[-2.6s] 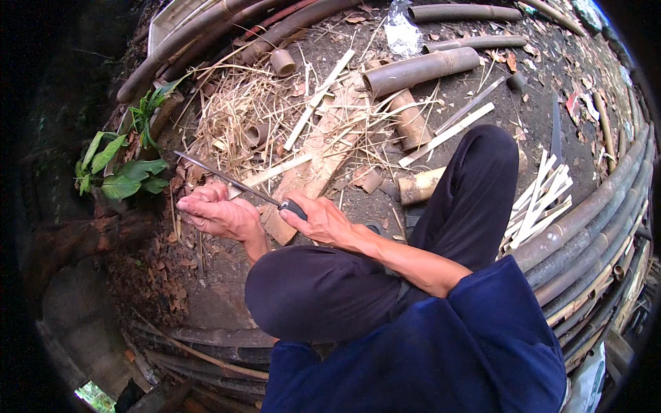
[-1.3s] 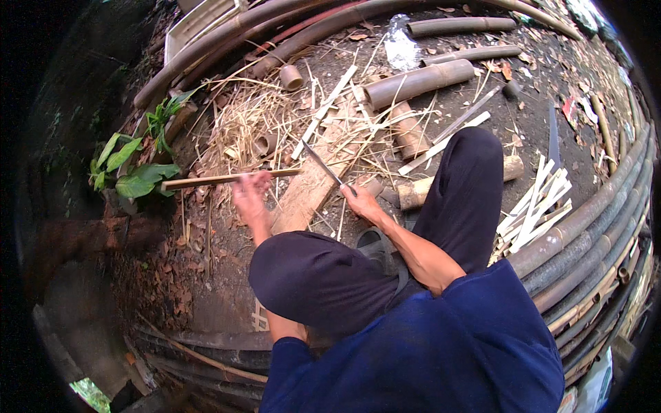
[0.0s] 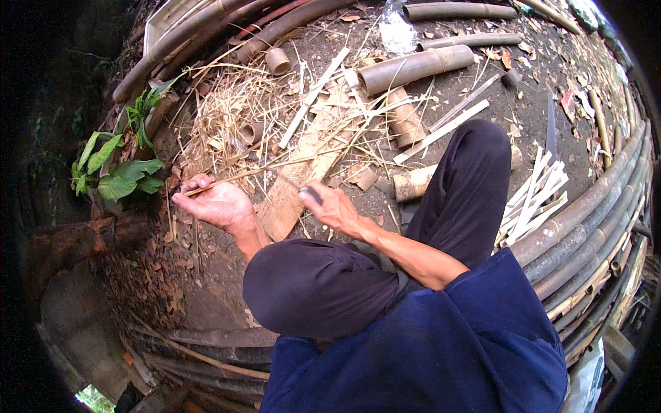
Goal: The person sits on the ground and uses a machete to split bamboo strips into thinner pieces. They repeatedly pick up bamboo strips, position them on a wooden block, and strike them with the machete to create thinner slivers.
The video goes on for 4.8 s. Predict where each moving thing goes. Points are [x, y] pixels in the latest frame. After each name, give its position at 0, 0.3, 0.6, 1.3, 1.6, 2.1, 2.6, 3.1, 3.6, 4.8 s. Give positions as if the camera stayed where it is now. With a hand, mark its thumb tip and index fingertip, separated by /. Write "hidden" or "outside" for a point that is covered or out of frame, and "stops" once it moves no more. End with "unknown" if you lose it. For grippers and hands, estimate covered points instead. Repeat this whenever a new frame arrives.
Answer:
machete with black handle: [292, 184] [326, 163] [279, 181] [302, 163] [321, 164] [320, 163] [275, 178] [271, 175] [321, 165] [312, 168]
left hand: [169, 199]/[190, 188] [171, 191]/[192, 182] [178, 194]/[202, 188] [179, 192]/[201, 190] [170, 191]/[187, 177] [170, 187]/[197, 181] [179, 195]/[205, 197] [172, 189]/[198, 192] [164, 182]/[189, 183] [175, 195]/[183, 190]
right hand: [307, 195]/[313, 191] [336, 182]/[343, 183] [302, 196]/[308, 193] [320, 189]/[327, 186] [332, 183]/[340, 180] [326, 179]/[333, 178] [291, 198]/[297, 191] [305, 197]/[312, 194] [324, 182]/[331, 179] [322, 185]/[327, 180]

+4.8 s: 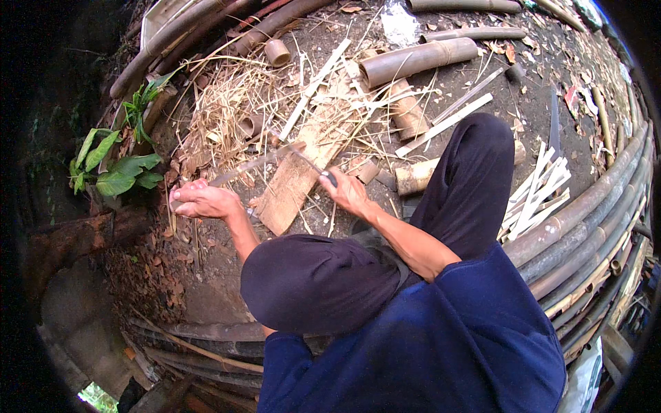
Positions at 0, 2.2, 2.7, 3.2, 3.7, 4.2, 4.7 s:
machete with black handle: [309, 163] [312, 177] [322, 151] [280, 91] [255, 109] [247, 128] [240, 124]
flat bamboo strip: [246, 167] [233, 203] [227, 199] [302, 145] [265, 143] [274, 142] [273, 139]
left hand: [171, 196]/[179, 190] [240, 191]/[245, 186] [224, 196]/[227, 188] [280, 157]/[295, 154] [255, 154]/[280, 149] [262, 151]/[286, 150] [262, 149]/[287, 150]
right hand: [319, 180]/[324, 175] [318, 191]/[324, 186] [322, 167]/[331, 169] [307, 138]/[318, 119] [323, 159]/[313, 146] [314, 169]/[303, 153] [314, 184]/[308, 156]

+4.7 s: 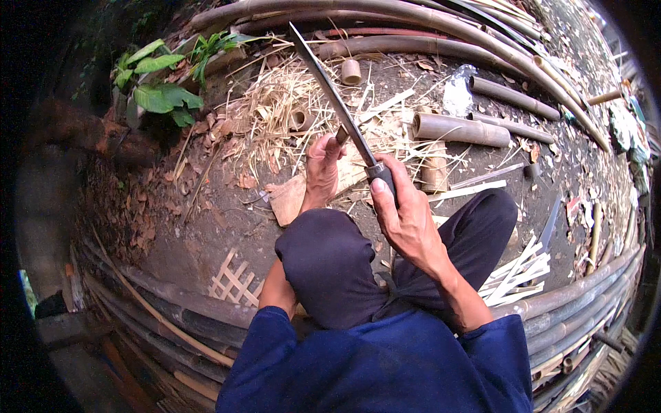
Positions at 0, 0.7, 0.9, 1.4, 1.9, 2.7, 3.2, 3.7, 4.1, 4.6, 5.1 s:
machete with black handle: [341, 108] [335, 105] [339, 99] [376, 120] [390, 117] [402, 120] [386, 140] [371, 163] [369, 174] [456, 211] [456, 211]
flat bamboo strip: [340, 137] [354, 138] [357, 124] [352, 126] [362, 122] [375, 125] [372, 127] [354, 119] [309, 68] [360, 78] [414, 96]
left hand: [330, 140]/[343, 152] [368, 157]/[354, 142] [357, 152]/[352, 136] [371, 93]/[348, 65] [385, 73]/[369, 70] [414, 72]/[400, 72] [405, 68]/[390, 79] [356, 47]/[353, 63] outside/[270, 8] [215, 3]/[248, 16] [281, 22]/[314, 38]
right hand: [376, 182]/[376, 161] [385, 178]/[388, 155] [389, 176]/[391, 148] [377, 144]/[384, 122] [378, 144]/[385, 128] [392, 154]/[394, 149] [387, 174]/[390, 160] [381, 193]/[382, 183] [377, 196]/[381, 185] [429, 130]/[428, 125] [484, 154]/[482, 140]

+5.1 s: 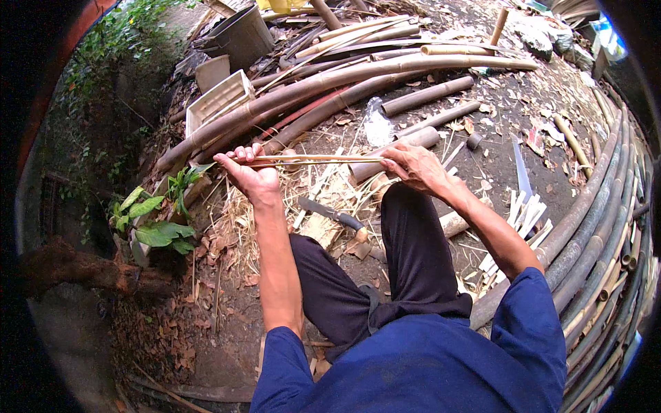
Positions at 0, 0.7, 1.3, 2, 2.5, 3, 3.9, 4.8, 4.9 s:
flat bamboo strip: [308, 160] [316, 170] [365, 161] [403, 180] [403, 180] [401, 181] hidden hidden hidden
flat bamboo strip: [451, 157] [451, 157] [451, 157] [451, 157] [451, 157] [451, 157] [451, 157] [410, 139] [413, 132]
left hand: [211, 157]/[233, 158] [219, 174]/[236, 173] [321, 165]/[296, 139] [360, 197]/[347, 197] [360, 200]/[349, 201] [349, 182]/[340, 175] [322, 198]/[320, 184] [324, 211]/[324, 195] [324, 211]/[324, 193]
right hand: [387, 164]/[382, 154] [385, 169]/[377, 151] [436, 154]/[439, 150] [450, 173]/[460, 168] [452, 187]/[464, 190] [448, 190]/[458, 191] [481, 227]/[483, 224] [427, 198]/[442, 196] [437, 189]/[447, 187]

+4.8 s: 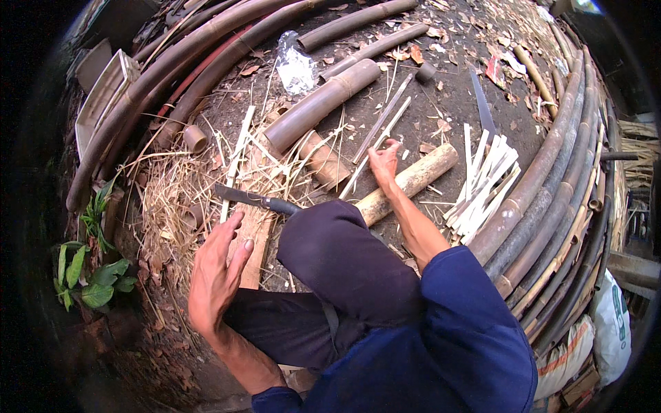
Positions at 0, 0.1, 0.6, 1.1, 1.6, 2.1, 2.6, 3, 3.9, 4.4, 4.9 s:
machete with black handle: [258, 200] [258, 200] [258, 200] [254, 196] [222, 262] [211, 275] [210, 269] [255, 232] [244, 253] [258, 239] [255, 228]
flat bamboo strip: [376, 147] [386, 138] [104, 212] [177, 300] [183, 296] [194, 293] [186, 289] [187, 282] [197, 281] [196, 284] [178, 267]
left hand: [245, 244]/[237, 216] [245, 245]/[236, 216] [48, 249]/[56, 212] [136, 324]/[135, 298] [145, 325]/[160, 305] [154, 335]/[168, 315] [148, 325]/[155, 312] [143, 318]/[154, 308] [141, 312]/[154, 304] [147, 316]/[155, 302] [165, 269]/[150, 274]
right hand: [371, 148]/[389, 141] [383, 137]/[395, 130] [178, 183]/[163, 170] [287, 208]/[280, 190] [260, 283]/[252, 267] [249, 285]/[257, 272] [239, 278]/[248, 271] [273, 250]/[284, 245] [260, 267]/[266, 259] [278, 257]/[285, 247] [274, 243]/[284, 239]

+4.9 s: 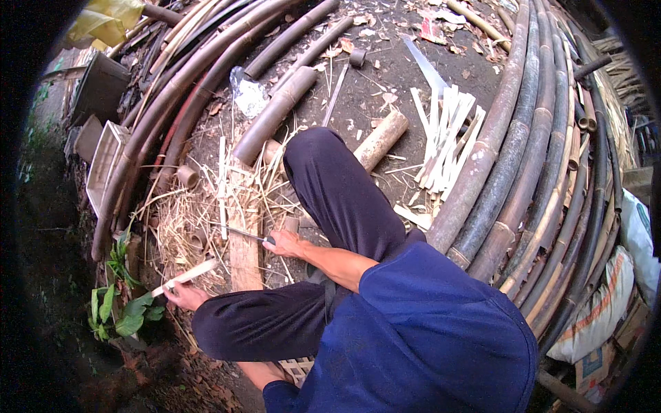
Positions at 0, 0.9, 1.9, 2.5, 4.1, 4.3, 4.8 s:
machete with black handle: [248, 235] [209, 271] [225, 265] [192, 286] [228, 262] [228, 254] [244, 233]
left hand: [174, 279]/[165, 288] [156, 311]/[168, 296] [157, 311]/[166, 300] [153, 303]/[165, 297] [157, 313]/[173, 307] [156, 310]/[172, 304] [152, 312]/[161, 308]
right hand: [264, 243]/[275, 240] [236, 275]/[243, 268] [240, 271]/[250, 267] [228, 278]/[233, 271] [241, 265]/[249, 258] [254, 257]/[265, 251] [264, 240]/[273, 240]

